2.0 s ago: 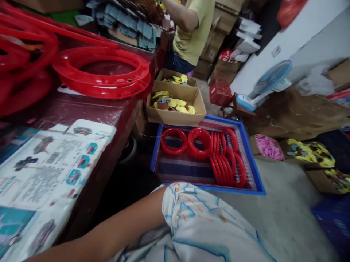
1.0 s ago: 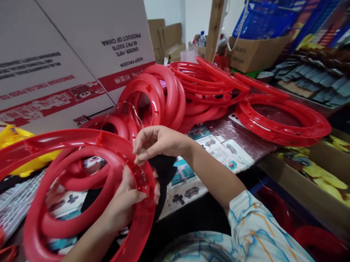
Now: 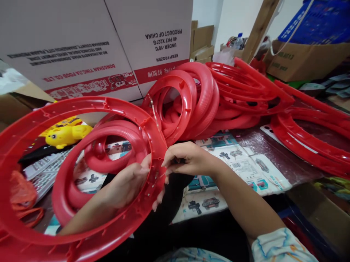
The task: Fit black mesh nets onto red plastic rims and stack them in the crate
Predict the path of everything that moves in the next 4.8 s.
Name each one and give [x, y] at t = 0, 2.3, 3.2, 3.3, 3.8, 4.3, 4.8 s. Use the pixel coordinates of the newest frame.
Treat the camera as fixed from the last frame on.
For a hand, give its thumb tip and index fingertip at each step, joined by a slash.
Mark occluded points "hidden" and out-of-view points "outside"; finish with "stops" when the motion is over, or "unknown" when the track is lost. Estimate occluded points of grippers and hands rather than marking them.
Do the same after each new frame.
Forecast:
large red plastic rim: [74, 178] [108, 184] [99, 188] [100, 188] [101, 189] [98, 192] [96, 191]
thin LED light wire: [154, 116] [153, 133] [162, 138] [162, 139] [163, 138] [159, 146] [158, 145]
left hand: [152, 168]/[165, 168] [172, 183]/[169, 160] [169, 173]/[166, 160] [175, 180]/[171, 164] [165, 167]/[166, 161] [167, 173]/[165, 158] [168, 177]/[166, 162]
right hand: [169, 167]/[165, 166] [161, 161]/[164, 162] [158, 163]/[160, 159] [158, 161]/[161, 159] [156, 159]/[160, 158] [157, 171]/[159, 165] [157, 168]/[155, 162]

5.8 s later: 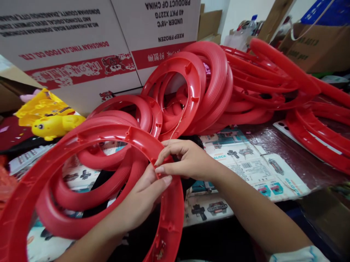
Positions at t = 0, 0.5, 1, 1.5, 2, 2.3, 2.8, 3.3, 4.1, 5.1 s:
large red plastic rim: [90, 207] [95, 197] [93, 201] [93, 206] [98, 207] [96, 210] [103, 210] [106, 211] [105, 215] [101, 211]
thin LED light wire: [172, 135] [174, 129] [176, 130] [165, 131] [167, 132] [170, 132] [200, 141] [200, 166] [195, 140] [192, 137]
left hand: [171, 172]/[175, 160] [178, 186]/[181, 163] [169, 169]/[168, 164] [179, 181]/[181, 166] [171, 172]/[173, 166] [171, 177]/[170, 163] [177, 181]/[179, 171] [180, 182]/[183, 172] [184, 193]/[186, 184] [183, 191]/[181, 183]
right hand: [156, 171]/[157, 168] [157, 168]/[161, 164] [155, 167]/[159, 166] [156, 168]/[158, 167] [156, 164]/[160, 165] [158, 176]/[154, 178] [167, 171]/[167, 183] [169, 170]/[175, 180] [157, 171]/[159, 171] [155, 168]/[158, 167]

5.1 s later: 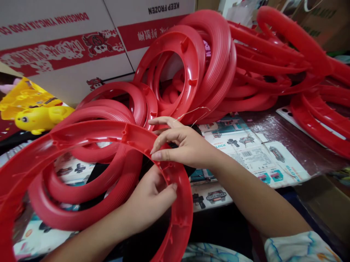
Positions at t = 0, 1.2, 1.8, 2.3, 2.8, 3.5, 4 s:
large red plastic rim: [92, 205] [97, 205] [97, 203] [99, 208] [100, 210] [100, 213] [95, 210]
thin LED light wire: [191, 124] [180, 124] [165, 133] [169, 130] [163, 143] [163, 140] [177, 128]
left hand: [182, 181]/[180, 173] [183, 179]/[183, 175] [170, 166]/[167, 161] [184, 187]/[183, 185] unknown
right hand: [151, 159]/[153, 157] [151, 164]/[156, 161] [150, 165]/[153, 160] [151, 166]/[155, 165] [150, 167]/[155, 162] [151, 161]/[153, 161] [152, 169]/[156, 165]

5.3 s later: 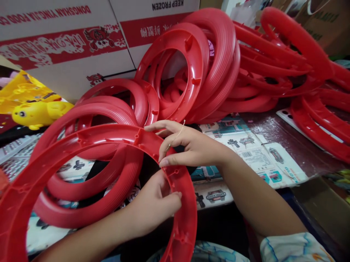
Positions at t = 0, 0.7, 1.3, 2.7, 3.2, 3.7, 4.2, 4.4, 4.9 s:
large red plastic rim: [100, 208] [92, 209] [95, 210] [95, 206] [98, 206] [90, 207] [89, 205] [84, 201] [96, 204]
thin LED light wire: [178, 135] [181, 141] [179, 144] [167, 139] [168, 142] [174, 139] [181, 146] [180, 144] [180, 138]
left hand: [185, 197]/[186, 183] [180, 191]/[181, 178] [178, 190]/[182, 178] [185, 179]/[178, 161] [183, 180]/[171, 161] [175, 182]/[167, 158] [179, 190]/[176, 163] [174, 187]/[174, 164] [184, 201]/[190, 167]
right hand: [160, 164]/[161, 165] [162, 155]/[162, 165] [164, 155]/[164, 168] [158, 153]/[153, 152] [155, 155]/[151, 154] [152, 156]/[150, 154] [160, 163]/[160, 164] [157, 162]/[155, 160] [157, 167]/[155, 168]

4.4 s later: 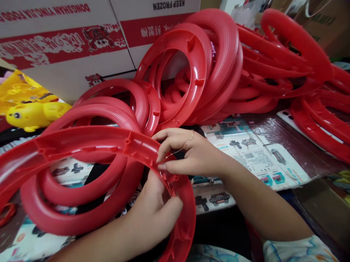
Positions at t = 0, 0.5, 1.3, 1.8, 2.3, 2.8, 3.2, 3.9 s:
large red plastic rim: [85, 210] [98, 213] [106, 212] [97, 209] [82, 214] [89, 220] [96, 215] [99, 221]
thin LED light wire: [183, 147] [184, 141] [172, 141] [174, 141] [175, 140] [173, 148] [175, 146] [175, 142]
left hand: [177, 191]/[177, 167] [189, 206]/[193, 170] [196, 214]/[191, 167] [182, 181]/[183, 170] [177, 174]/[176, 170] [191, 199]/[193, 202] [192, 193]/[190, 180] [190, 190]/[192, 193]
right hand: [160, 165]/[158, 164] [162, 172]/[159, 173] [160, 168]/[162, 161] [160, 163]/[154, 154] [160, 162]/[160, 158] [160, 174]/[163, 171] [159, 175]/[166, 167] [160, 169]/[163, 172]

